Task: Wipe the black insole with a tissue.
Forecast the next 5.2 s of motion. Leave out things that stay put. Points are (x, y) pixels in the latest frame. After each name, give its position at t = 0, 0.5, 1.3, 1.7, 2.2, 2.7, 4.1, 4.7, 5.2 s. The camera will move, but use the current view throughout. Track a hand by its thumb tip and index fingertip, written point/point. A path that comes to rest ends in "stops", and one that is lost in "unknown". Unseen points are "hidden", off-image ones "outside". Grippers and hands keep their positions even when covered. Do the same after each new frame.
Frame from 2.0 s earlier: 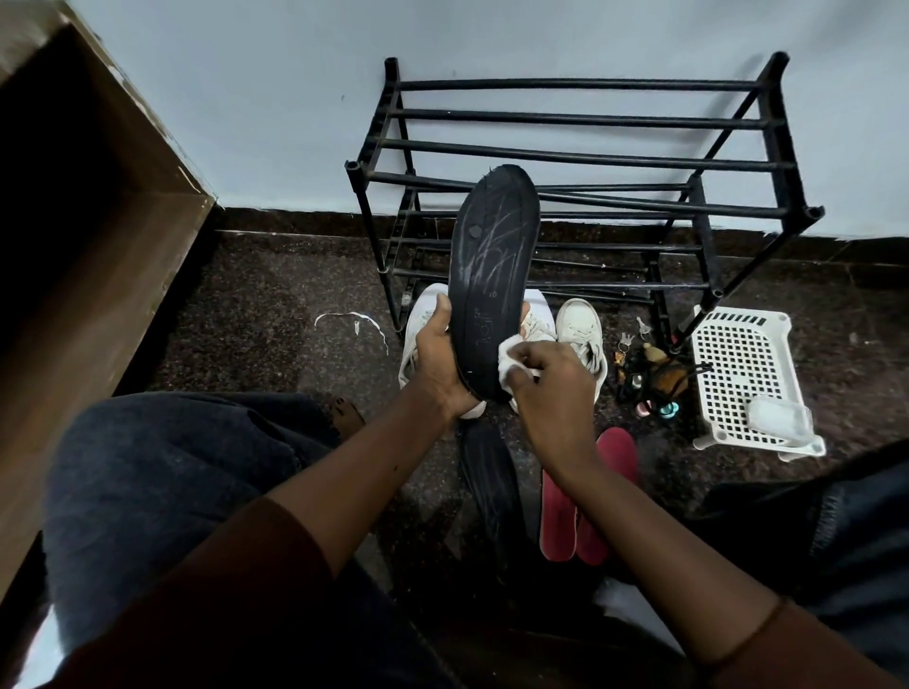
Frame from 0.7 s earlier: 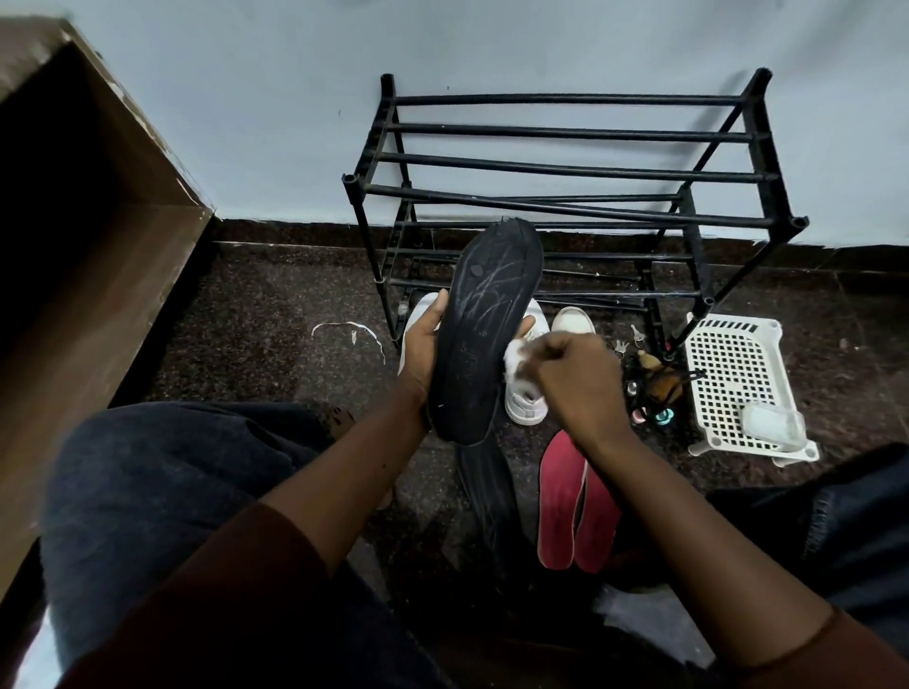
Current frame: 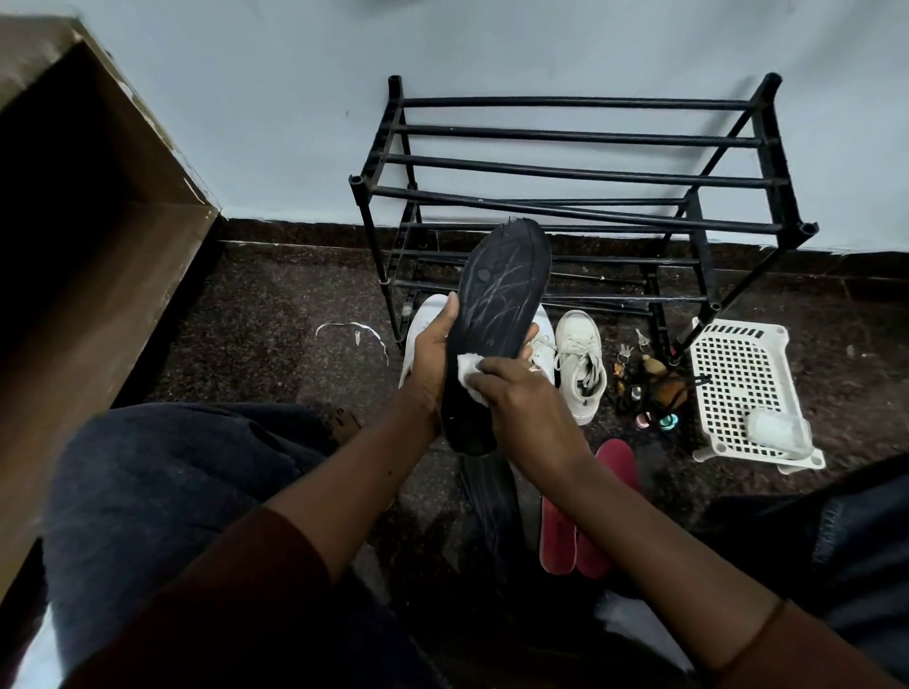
black insole: (491, 334) (496, 339) (498, 333) (504, 305) (510, 321) (500, 352) (500, 326) (487, 325) (485, 337)
white tissue: (472, 374) (510, 329) (510, 318) (475, 329) (470, 351) (501, 297) (453, 347) (437, 392) (476, 306)
left hand: (461, 295)/(529, 322) (469, 305)/(531, 321) (468, 302)/(529, 316) (458, 303)/(520, 312) (473, 315)/(514, 326) (491, 321)/(528, 333) (467, 316)/(507, 319) (452, 298)/(518, 312) (467, 293)/(518, 306)
right hand: (488, 408)/(471, 391) (527, 359)/(513, 353) (528, 346)/(516, 339) (492, 359)/(485, 348) (492, 374)/(466, 358) (518, 312)/(502, 306) (474, 367)/(460, 361) (444, 405)/(441, 396) (487, 325)/(480, 334)

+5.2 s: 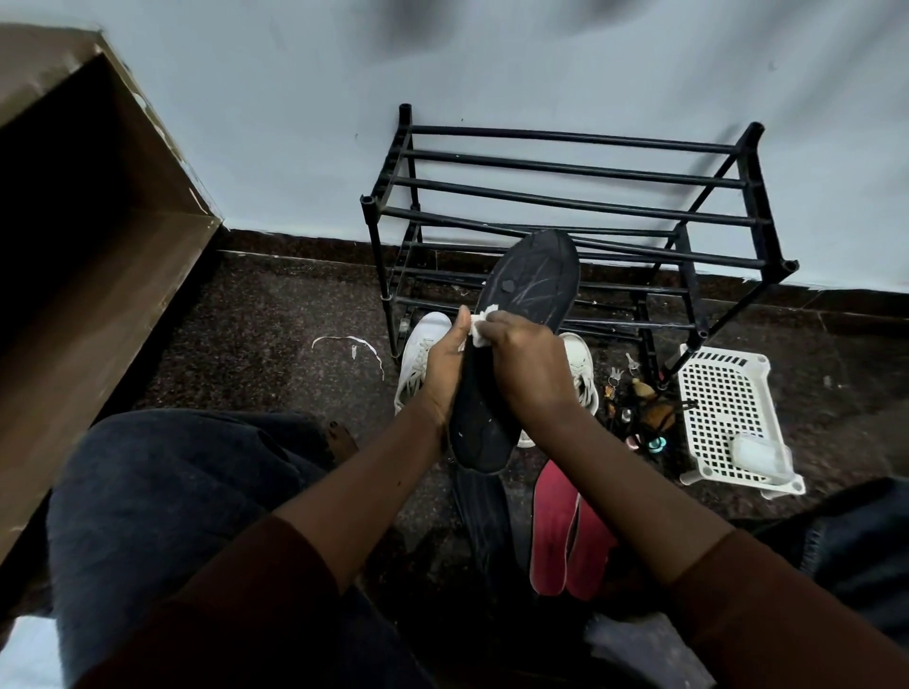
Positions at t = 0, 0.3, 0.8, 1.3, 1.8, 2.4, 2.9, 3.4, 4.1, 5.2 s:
black insole: (489, 355) (487, 336) (500, 325) (480, 333) (475, 327) (499, 320) (481, 322) (503, 317) stops
white tissue: (481, 325) (451, 389) (474, 347) (467, 390) (453, 403) (479, 349) (460, 405) (482, 350) (517, 312) (528, 307)
left hand: (473, 312)/(521, 327) (456, 300)/(520, 323) (476, 297)/(516, 319) (443, 306)/(508, 323) (437, 303)/(502, 316) (476, 310)/(530, 323) (431, 300)/(515, 305) (462, 291)/(534, 306) (464, 295)/(532, 309) (466, 300)/(534, 314)
right hand: (492, 344)/(485, 352) (462, 405)/(453, 407) (484, 367)/(479, 373) (477, 413)/(472, 403) (468, 414)/(454, 403) (495, 349)/(492, 355) (486, 423)/(460, 412) (506, 364)/(493, 365) (529, 331)/(524, 339) (542, 327)/(528, 330)

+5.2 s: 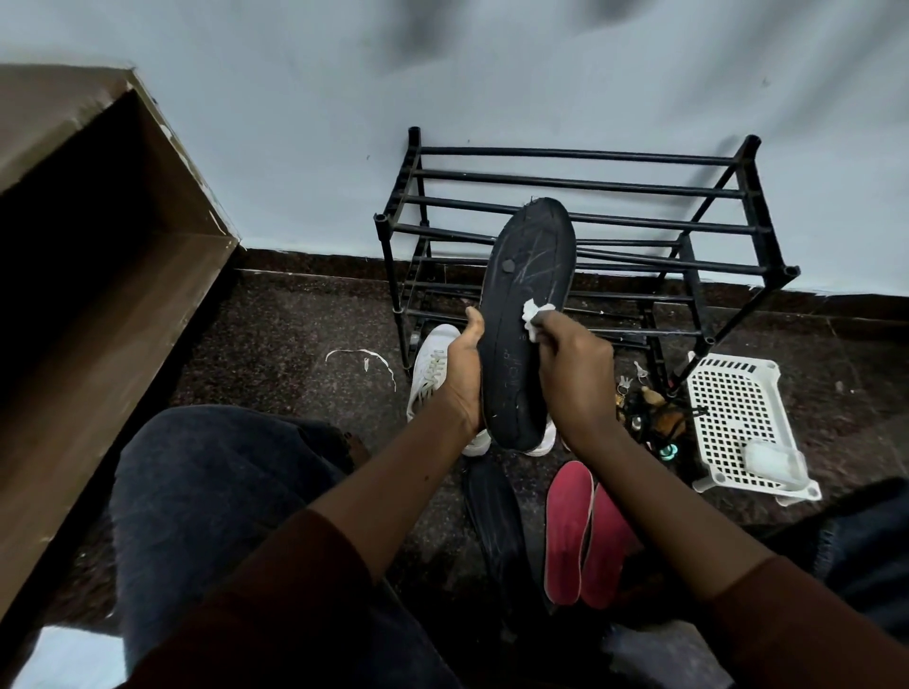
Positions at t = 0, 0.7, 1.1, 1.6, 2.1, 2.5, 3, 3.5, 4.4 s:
black insole: (516, 322) (517, 320) (521, 324) (512, 322) (527, 330) (527, 325) (529, 325) (536, 348) (548, 303)
white tissue: (535, 315) (534, 322) (538, 315) (504, 366) (496, 351) (503, 344) (494, 373) (520, 314) (499, 327)
left hand: (476, 310)/(542, 321) (472, 310)/(543, 323) (475, 311)/(544, 324) (463, 304)/(534, 317) (480, 308)/(544, 330) (477, 303)/(547, 322) (482, 301)/(559, 312) (531, 324)/(569, 333) (516, 333)/(554, 337)
right hand: (550, 334)/(537, 337) (545, 337)/(537, 345) (555, 332)/(539, 338) (518, 397)/(506, 386) (514, 370)/(504, 373) (517, 369)/(511, 372) (511, 391)/(497, 387) (543, 316)/(523, 293) (527, 332)/(499, 319)

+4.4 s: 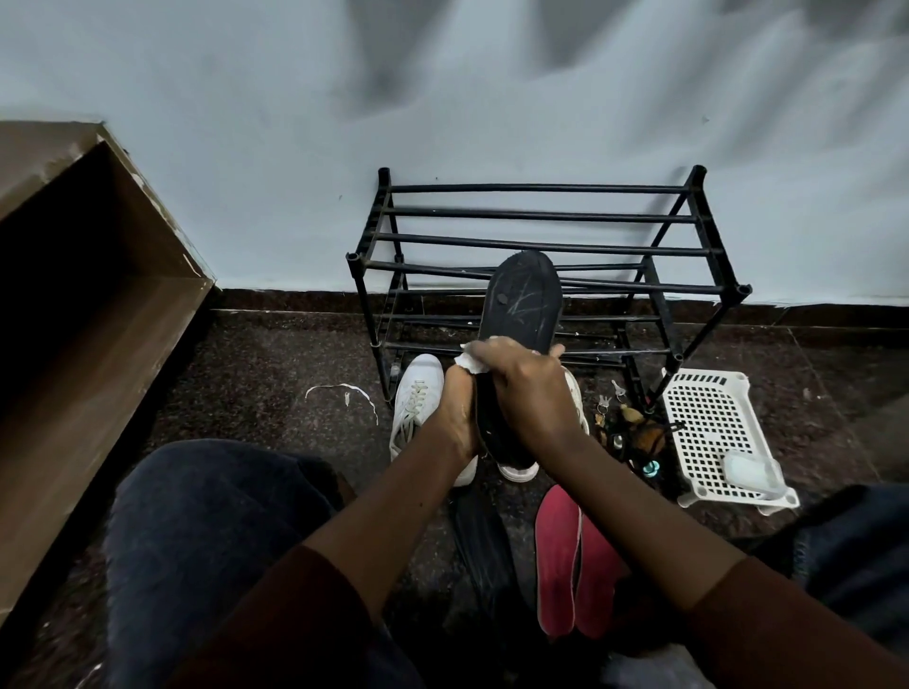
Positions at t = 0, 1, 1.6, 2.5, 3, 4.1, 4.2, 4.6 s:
black insole: (517, 332) (504, 338) (518, 356) (495, 367) (502, 361) (460, 352) (461, 350) (475, 348)
white tissue: (470, 359) (555, 371) (544, 368) (528, 375) (528, 388) (515, 443) (514, 430) (512, 411)
left hand: (489, 363)/(525, 366) (507, 354)/(533, 354) (549, 385)/(543, 360) (518, 390)/(504, 372) (517, 389)/(511, 371) (483, 363)/(478, 366) (485, 362)/(482, 366) (496, 365)/(493, 368)
right hand: (498, 363)/(470, 351) (557, 350)/(550, 352) (544, 368)/(546, 341) (539, 378)/(531, 370) (519, 380)/(523, 388) (502, 434)/(519, 449) (500, 419)/(523, 425) (497, 401)/(511, 416)

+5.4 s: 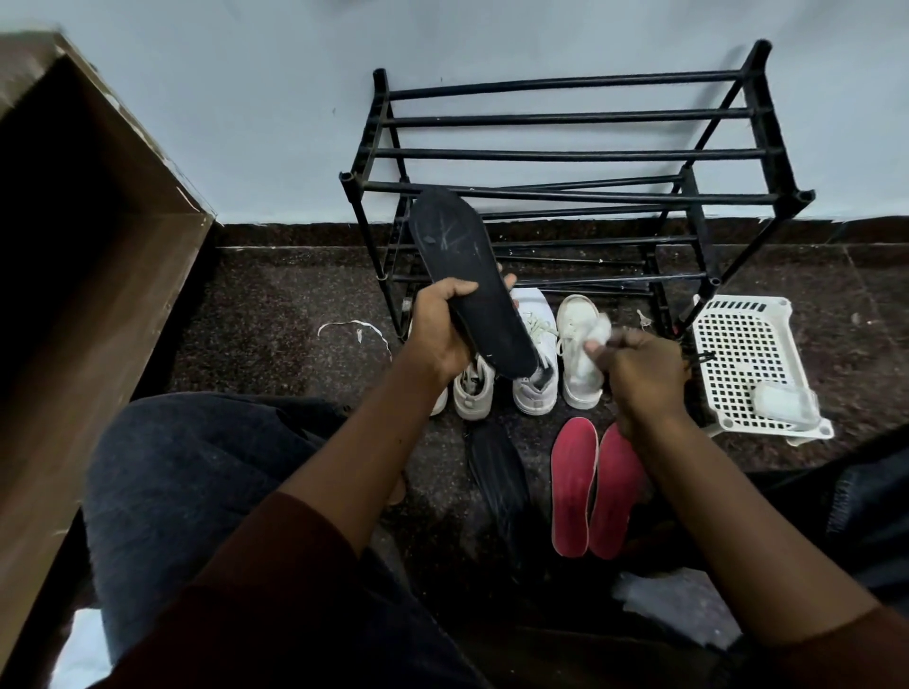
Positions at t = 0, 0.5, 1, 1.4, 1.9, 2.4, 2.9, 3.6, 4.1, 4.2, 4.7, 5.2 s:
black insole: (473, 280) (496, 290) (476, 290) (471, 291) (488, 294) (491, 290) (500, 298) (534, 312) (521, 331) (519, 335) (507, 322) (486, 368)
white tissue: (595, 342) (468, 267) (444, 373) (506, 407) (465, 365) (563, 332) (468, 361) (497, 317) (515, 315) (524, 308) (495, 375) (465, 441)
left hand: (471, 286)/(501, 278) (482, 288)/(524, 297) (467, 307)/(500, 325) (437, 260)/(505, 268) (462, 261)/(532, 272) (458, 259)/(529, 270) (454, 260)/(535, 271) (506, 301)/(540, 332) (486, 294)/(549, 312) (492, 294)/(554, 311) (471, 284)/(540, 299) (472, 280)/(537, 304)
right hand: (581, 347)/(586, 344) (476, 271)/(473, 273) (459, 394)/(452, 380) (524, 429)/(511, 408) (486, 386)/(455, 372) (569, 330)/(551, 323) (483, 388)/(468, 382) (513, 345)/(494, 338) (521, 335)/(512, 334) (534, 327)/(525, 331) (531, 408)/(496, 379) (500, 461)/(462, 438)

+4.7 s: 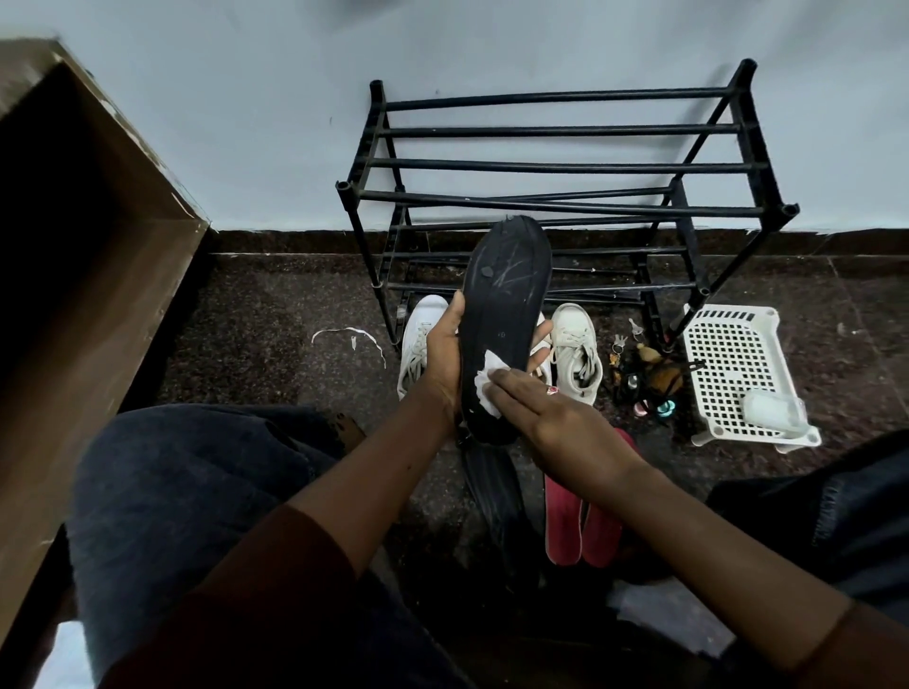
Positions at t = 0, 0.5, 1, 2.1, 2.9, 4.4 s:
black insole: (501, 330) (481, 376) (500, 409) (533, 431) (534, 427) (506, 406)
white tissue: (490, 382) (460, 448) (483, 369) (572, 330) (589, 317) (507, 371)
left hand: (466, 292)/(534, 307) (467, 288)/(531, 312) (485, 318)/(531, 340) (542, 346)/(584, 360) (533, 336)/(581, 356) (491, 313)/(547, 326)
right hand: (525, 415)/(490, 386) (494, 467)/(457, 445) (506, 399)/(489, 385) (589, 364)/(575, 342) (600, 348)/(588, 335) (526, 415)/(509, 395)

